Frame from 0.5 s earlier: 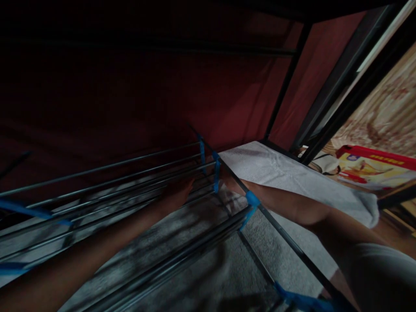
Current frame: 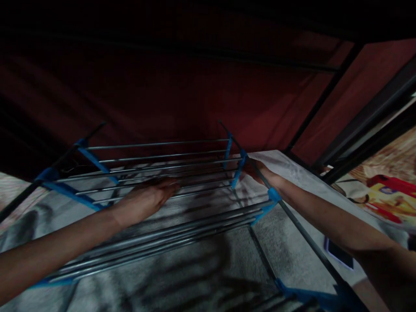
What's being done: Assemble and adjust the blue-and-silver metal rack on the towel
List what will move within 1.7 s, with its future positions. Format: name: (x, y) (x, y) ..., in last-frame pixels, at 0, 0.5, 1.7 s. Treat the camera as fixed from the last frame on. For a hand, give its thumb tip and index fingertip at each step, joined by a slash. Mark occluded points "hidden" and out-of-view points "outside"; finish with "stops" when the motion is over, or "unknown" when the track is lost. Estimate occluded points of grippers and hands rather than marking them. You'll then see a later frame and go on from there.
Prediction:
blue-and-silver metal rack: (179, 221) (166, 234) (163, 236)
left hand: (172, 197)/(181, 189) (56, 183)/(53, 187) (52, 197)/(56, 188)

